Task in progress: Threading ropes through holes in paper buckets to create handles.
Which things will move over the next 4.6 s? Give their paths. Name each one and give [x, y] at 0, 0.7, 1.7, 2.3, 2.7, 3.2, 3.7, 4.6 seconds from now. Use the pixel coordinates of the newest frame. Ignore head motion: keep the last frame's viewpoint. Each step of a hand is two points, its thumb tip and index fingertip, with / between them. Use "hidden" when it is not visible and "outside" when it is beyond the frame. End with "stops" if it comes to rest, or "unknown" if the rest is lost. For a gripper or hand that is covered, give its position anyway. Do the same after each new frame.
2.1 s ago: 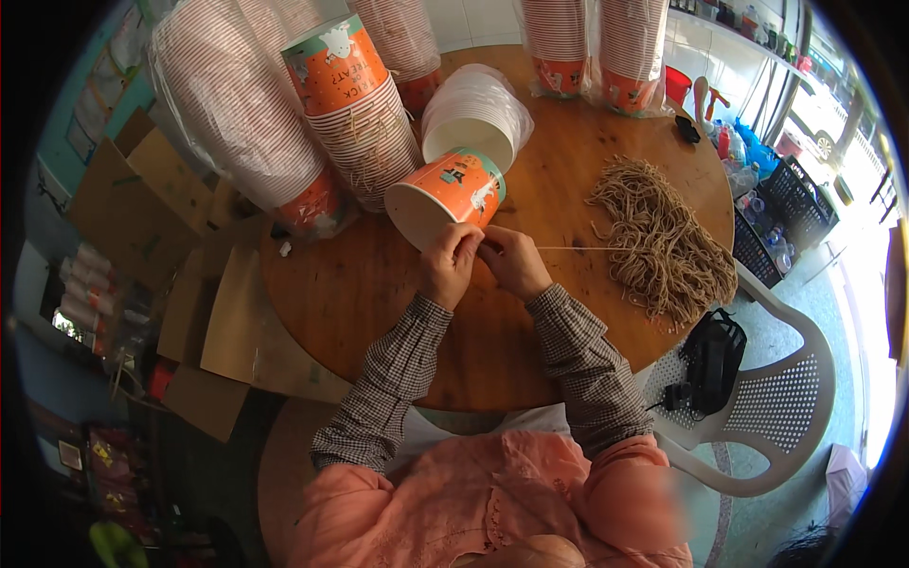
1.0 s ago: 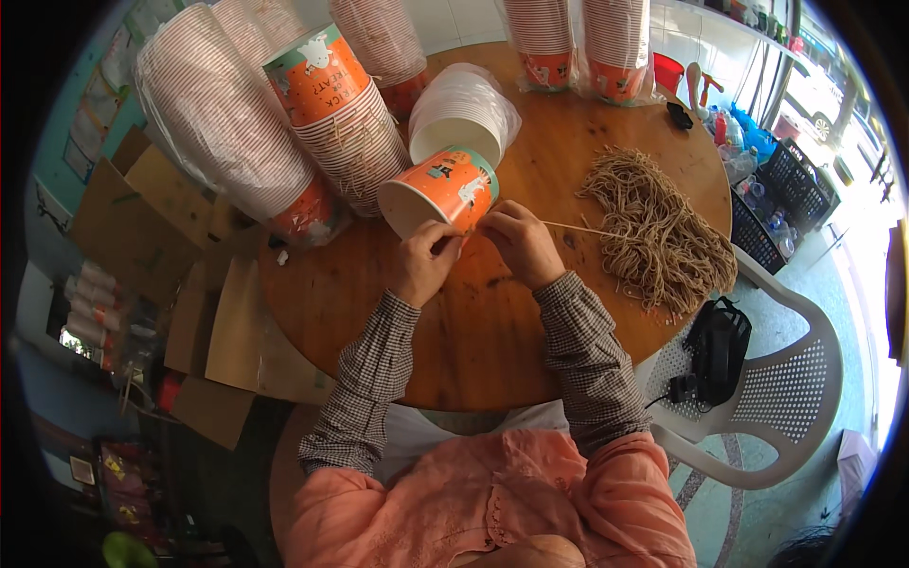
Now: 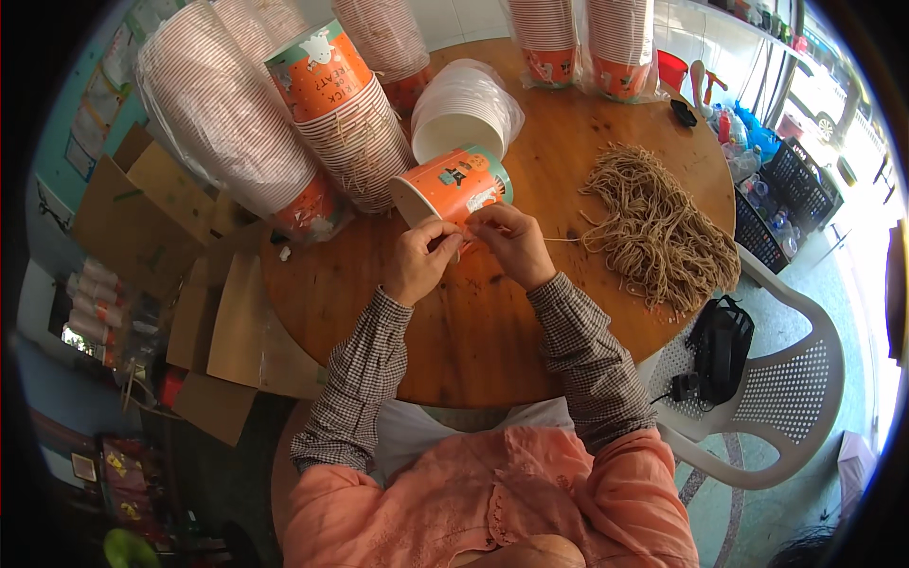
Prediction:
single twine strand: [548, 239] [549, 247] [475, 215] [554, 246] [552, 245] [548, 247] [546, 246] [544, 241]
left hand: [460, 235]/[461, 235] [460, 225]/[460, 231] [452, 219]/[446, 211] [467, 229]/[473, 230] [462, 222]/[467, 223] [460, 224]/[456, 221] [459, 229]/[456, 222] [452, 225]/[455, 225]
right hand: [475, 229]/[473, 223] [473, 234]/[470, 221] [491, 217]/[492, 208] [487, 232]/[475, 223] [477, 225]/[473, 218] [474, 233]/[478, 225] stops

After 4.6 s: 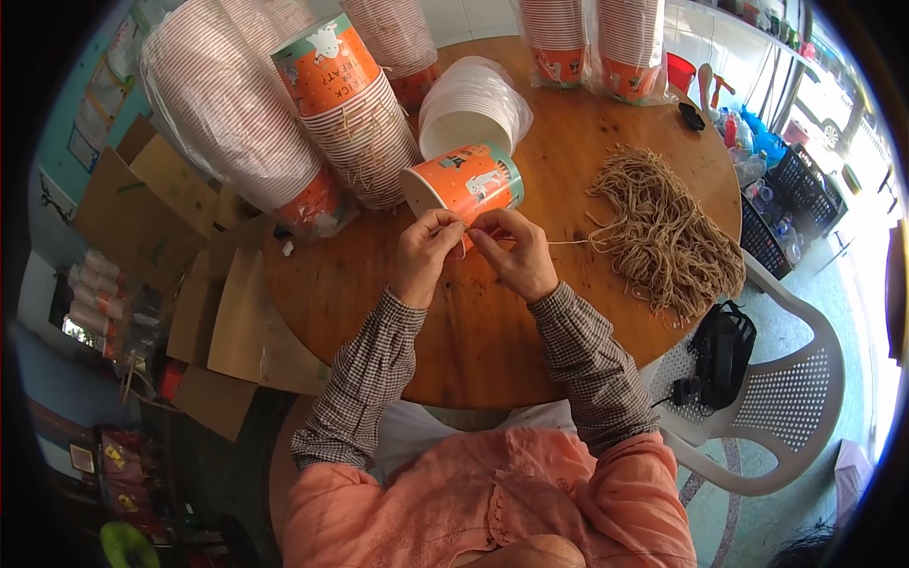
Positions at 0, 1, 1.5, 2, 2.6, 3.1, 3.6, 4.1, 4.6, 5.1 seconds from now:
orange Halloween paper bucket: [462, 183] [467, 184] [465, 183] [465, 185] [461, 191] [458, 187] [462, 189] [488, 186] [441, 211] [419, 194]
single twine strand: [552, 243] [558, 250] [556, 244] [552, 243] [480, 277] [441, 258] [438, 284] [458, 279] [467, 261] [506, 221]
left hand: [461, 224]/[464, 224] [464, 227]/[471, 225] [460, 226]/[459, 222] [452, 225]/[448, 220] [452, 258]/[464, 261] [430, 245]/[443, 247] [433, 213]/[443, 217] [461, 239]/[474, 241] [401, 222]/[394, 214] [437, 236]/[444, 234]
right hand: [479, 234]/[483, 223] [482, 233]/[485, 225] [483, 231]/[490, 224] [480, 239]/[484, 232] [467, 245]/[468, 249] [456, 285]/[459, 285] [456, 347]/[456, 349] [453, 374]/[455, 375] [488, 262]/[478, 253] [534, 196]/[494, 184]

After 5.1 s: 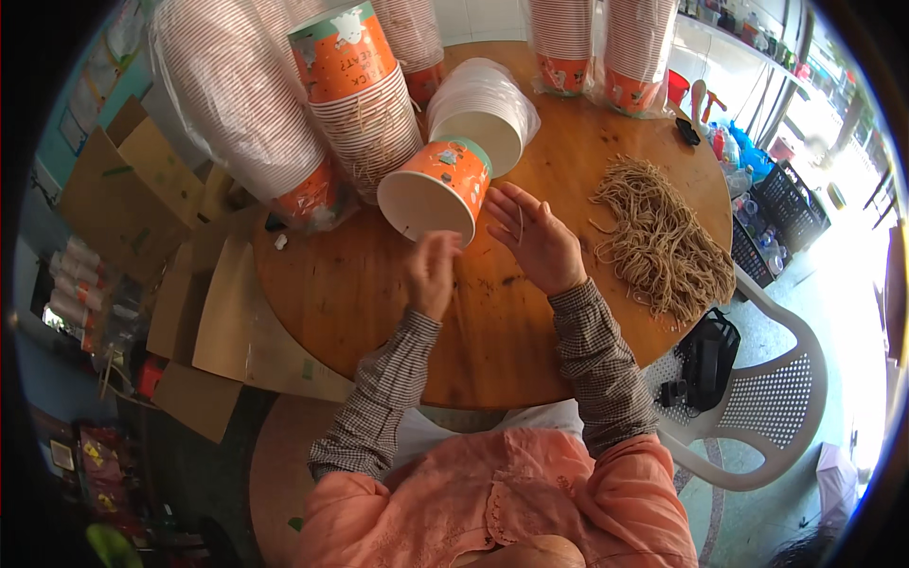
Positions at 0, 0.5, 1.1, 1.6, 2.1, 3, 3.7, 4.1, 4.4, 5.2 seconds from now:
orange Halloween paper bucket: [435, 193] [435, 193] [435, 193] [435, 193] [435, 193] [435, 193] [429, 191] [448, 187] [454, 183] [455, 185]
single twine strand: [518, 223] [505, 225] [484, 242] [475, 234] [475, 239] [481, 249] [483, 210] [490, 206] [479, 219] [482, 219]
left hand: [445, 234]/[451, 233] [509, 239]/[500, 233] [481, 235]/[475, 230] [463, 218]/[474, 239] [470, 227]/[468, 230] [472, 227]/[469, 226] [481, 218]/[462, 207] [488, 232]/[479, 213] [477, 230]/[473, 219] [484, 236]/[479, 223]
right hand: [549, 200]/[507, 186] [531, 209]/[506, 191] [493, 236]/[491, 235] [480, 228]/[480, 229] [482, 234]/[484, 231] [485, 227]/[488, 234] [492, 212]/[491, 215] [501, 207]/[499, 205] [490, 216]/[490, 216] [489, 216]/[494, 214]

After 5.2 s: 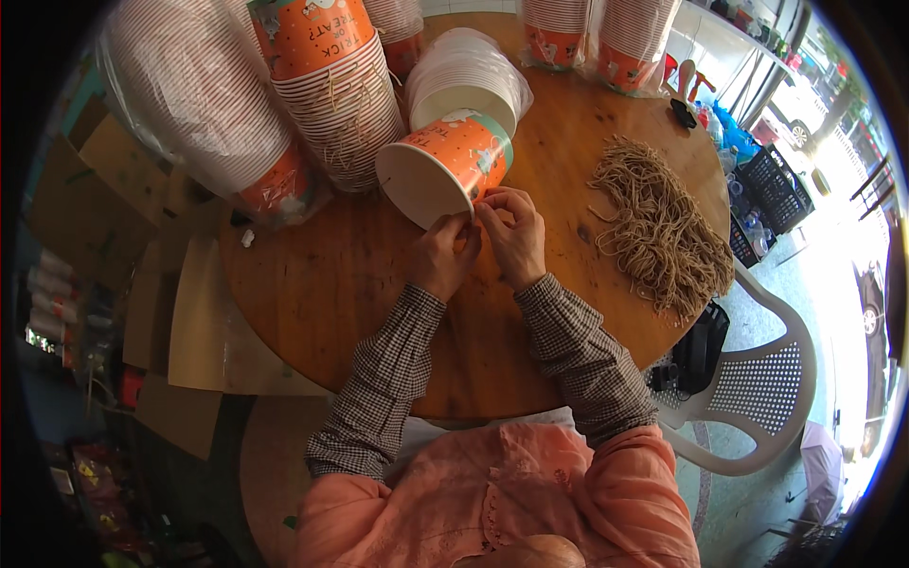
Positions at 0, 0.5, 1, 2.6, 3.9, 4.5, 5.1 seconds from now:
orange Halloween paper bucket: [445, 169] [430, 172] [423, 179] [393, 229] [423, 223] [450, 256] [486, 294]
single twine strand: [476, 207] [477, 213] [472, 237] [475, 232] [470, 247] [496, 258] [558, 259]
left hand: [477, 226]/[471, 211] [468, 210]/[467, 199] [469, 217]/[464, 212] [474, 226]/[471, 213] [481, 242]/[482, 225] [474, 257]/[479, 254] [547, 259]/[546, 260]
right hand: [484, 204]/[489, 202] [483, 208]/[486, 205] [480, 243]/[476, 239] [481, 229]/[481, 224] [480, 249]/[478, 239] [532, 228]/[518, 226] [600, 254]/[594, 251]

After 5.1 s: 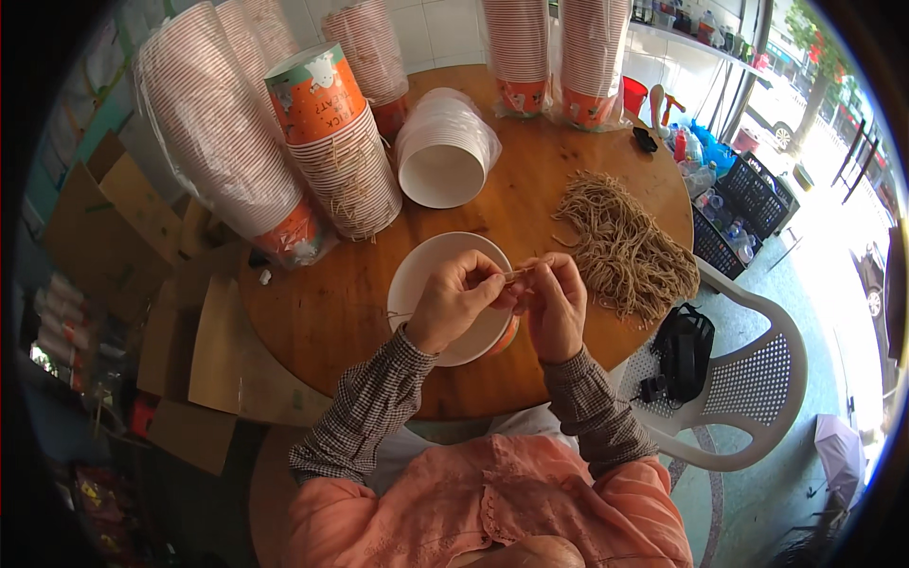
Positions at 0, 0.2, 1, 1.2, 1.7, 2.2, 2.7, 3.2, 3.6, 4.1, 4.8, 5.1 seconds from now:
orange Halloween paper bucket: [452, 298] [443, 291] [452, 299] [462, 283] [452, 285] [450, 279] [441, 272] [443, 275] [444, 275] [442, 277] stops
single twine strand: [511, 274] [409, 282] [478, 295] [458, 273] [446, 275] [452, 268] [445, 258] [448, 260] [448, 262] [445, 264] stops
left hand: [502, 274]/[503, 276] [505, 270]/[503, 269] [461, 300]/[456, 295] [445, 281]/[446, 286] [437, 298]/[436, 303] [429, 296]/[440, 299] [426, 298]/[429, 296] [425, 297]/[426, 300] [426, 296]/[428, 290] [425, 297]/[427, 293] [423, 294]/[435, 296] [428, 311]/[432, 303]
right hand: [545, 267]/[540, 265] [532, 294]/[527, 291] [502, 295]/[501, 293] [477, 302]/[477, 297] [490, 295]/[490, 287] [449, 322]/[447, 313] [445, 300]/[436, 287] [446, 301]/[446, 295] [451, 303]/[449, 296] [450, 301]/[447, 294] [444, 308]/[440, 296] [447, 298]/[445, 288]

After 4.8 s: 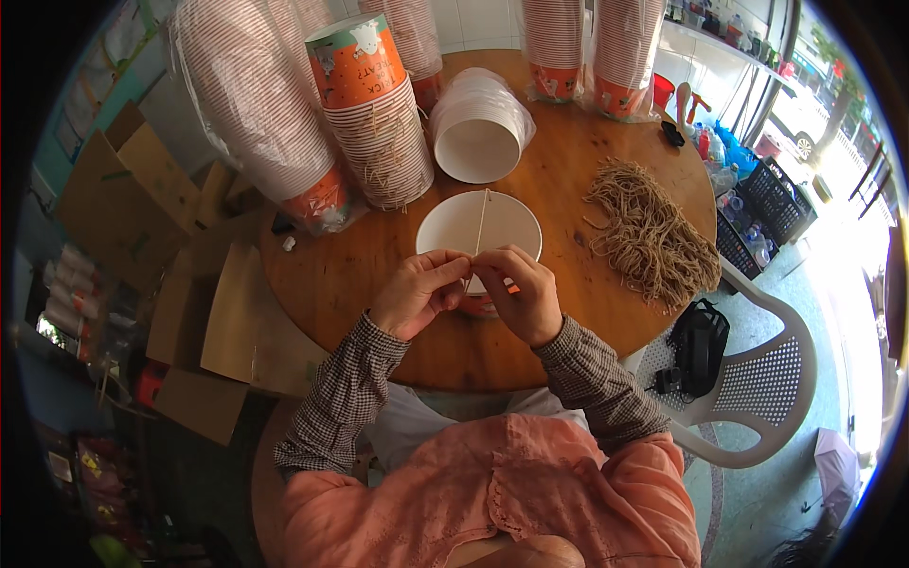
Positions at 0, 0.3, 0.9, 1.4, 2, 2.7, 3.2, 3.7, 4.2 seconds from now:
orange Halloween paper bucket: [479, 246] [478, 248] [478, 250] [477, 243] [481, 267] [503, 257] [489, 239] [362, 257] [288, 26]
single twine strand: [480, 231] [479, 232] [483, 245] [491, 236] [494, 259] [528, 266] [517, 278] [339, 247] hidden
left hand: [462, 259]/[473, 262] [466, 276]/[470, 269] [478, 301]/[479, 298] [471, 266]/[465, 251] [490, 272]/[484, 273] [491, 301]/[482, 298] [510, 285]/[501, 266] [301, 269]/[304, 267] [207, 86]/[218, 81]
right hand: [483, 273]/[481, 260] [487, 264]/[485, 254] [489, 249]/[491, 244] [501, 238]/[505, 235] [492, 220]/[497, 208] [572, 214]/[571, 220] [518, 341]/[508, 323] [533, 307]/[525, 295] [513, 289]/[508, 282]

